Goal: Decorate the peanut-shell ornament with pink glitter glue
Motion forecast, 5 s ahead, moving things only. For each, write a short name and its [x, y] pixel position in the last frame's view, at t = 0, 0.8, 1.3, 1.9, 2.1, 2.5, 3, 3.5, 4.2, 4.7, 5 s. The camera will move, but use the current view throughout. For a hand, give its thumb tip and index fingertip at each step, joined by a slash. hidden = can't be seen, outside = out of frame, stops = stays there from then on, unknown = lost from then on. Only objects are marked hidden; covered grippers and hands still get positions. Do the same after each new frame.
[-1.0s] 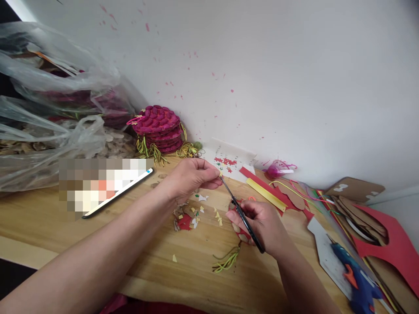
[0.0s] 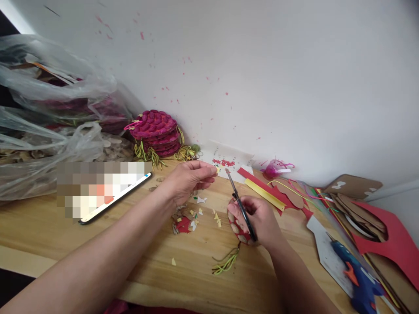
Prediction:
black-handled scissors: [241, 205] [251, 195] [254, 194] stops
small yellow paper star: [217, 169] [237, 193] [237, 193] [239, 195] [239, 195] [237, 201] stops
left hand: [223, 169]/[213, 171] [244, 194]/[233, 195] [243, 195]/[233, 197] [246, 198]/[236, 198] [247, 199]/[236, 198] [243, 198]/[232, 197] [239, 191]/[231, 195] [241, 193]/[231, 198] [242, 198]/[232, 199] [240, 196]/[232, 199] [239, 195]/[234, 199]
right hand: [228, 204]/[234, 212] [235, 197]/[236, 200] [238, 196]/[238, 199] [239, 198]/[240, 202] [239, 198]/[240, 203] [236, 200]/[240, 202] [236, 197]/[240, 202] [235, 199]/[235, 203] [236, 196]/[238, 199] [238, 196]/[237, 204] [237, 196]/[239, 204]

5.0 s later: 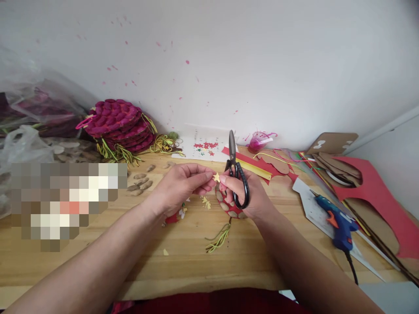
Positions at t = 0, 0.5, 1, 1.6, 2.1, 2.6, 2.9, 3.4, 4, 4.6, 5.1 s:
black-handled scissors: [235, 169] [233, 170] [233, 170] [227, 186] [232, 188] [246, 201] [249, 205] [250, 205] [249, 206] [248, 206] [244, 194]
small yellow paper star: [217, 177] [216, 175] [217, 175] [193, 146] [198, 157] [206, 169] [209, 173] [208, 174] [209, 175] [209, 174] [206, 168]
left hand: [218, 174]/[215, 179] [218, 175]/[211, 179] [219, 175]/[213, 178] [192, 145]/[191, 151] [200, 157]/[195, 159] [210, 170]/[203, 170] [212, 173]/[206, 173] [214, 175]/[207, 175] [213, 176]/[207, 175] [213, 176]/[206, 175] [208, 167]/[203, 169]
right hand: [217, 175]/[222, 182] [215, 177]/[220, 180] [216, 176]/[219, 181] [212, 193]/[222, 199] [220, 193]/[228, 204] [229, 218]/[244, 217] [233, 222]/[251, 220] [235, 219]/[255, 220] [234, 219]/[254, 220] [231, 219]/[251, 218] [226, 201]/[242, 210]

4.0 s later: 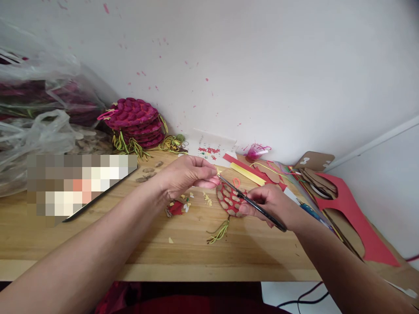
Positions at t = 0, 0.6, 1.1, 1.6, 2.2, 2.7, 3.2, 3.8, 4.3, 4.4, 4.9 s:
black-handled scissors: [249, 201] [248, 202] [245, 192] [231, 170] [234, 173] [234, 173] [239, 171] [236, 173] [234, 173] stops
left hand: [222, 173]/[216, 172] [222, 174]/[215, 173] [218, 166]/[212, 168] [219, 177]/[214, 176] [222, 175]/[217, 179] [224, 179]/[217, 178] [216, 173]/[217, 176] [223, 177]/[222, 178] [223, 178]/[217, 182] [222, 178]/[216, 181] [220, 174]/[213, 176]
right hand: [237, 211]/[253, 214] [234, 212]/[250, 213] [231, 195]/[242, 207] [220, 172]/[221, 184] [219, 177]/[225, 180] [219, 176]/[225, 183] [227, 170]/[227, 183] [223, 176]/[227, 181] [220, 181]/[225, 182] [219, 183]/[223, 184] [219, 183]/[224, 186]

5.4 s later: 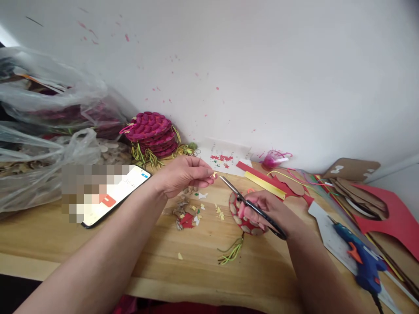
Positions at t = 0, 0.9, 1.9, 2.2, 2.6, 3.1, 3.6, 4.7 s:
right hand: [240, 212]/[243, 220] [232, 215]/[238, 220] [232, 215]/[240, 220] [232, 216]/[238, 220] [232, 216]/[238, 219] [232, 216]/[242, 218] [232, 216]/[242, 218] [230, 203]/[237, 213]

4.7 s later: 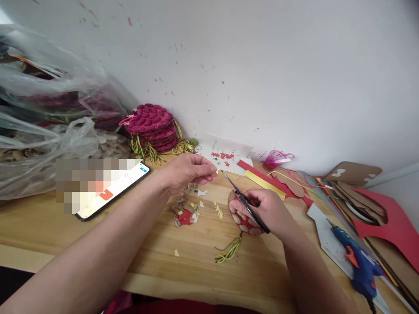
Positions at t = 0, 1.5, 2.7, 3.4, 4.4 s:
black-handled scissors: [244, 200] [275, 194] [283, 198] stops
small yellow paper star: [217, 171] [227, 180] [238, 194] stops
left hand: [222, 171]/[215, 172] [232, 182]/[221, 182] [244, 197]/[233, 196] [245, 199]/[237, 197] [233, 194]/[235, 198]
right hand: [230, 202]/[237, 212] [276, 199]/[280, 200] [235, 199]/[235, 197] [241, 193]/[244, 197] [239, 193]/[242, 199]

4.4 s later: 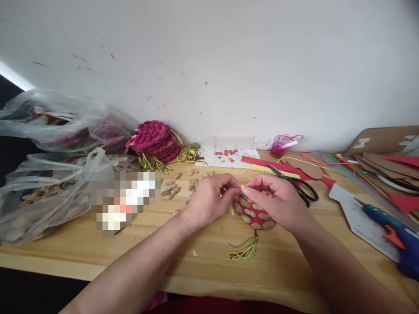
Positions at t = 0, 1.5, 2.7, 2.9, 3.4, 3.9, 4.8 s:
left hand: [237, 189]/[240, 193] [246, 187]/[241, 192] [249, 187]/[242, 189] [247, 186]/[242, 189] [245, 186]/[240, 188] [250, 192]/[244, 193] [249, 188]/[244, 191]

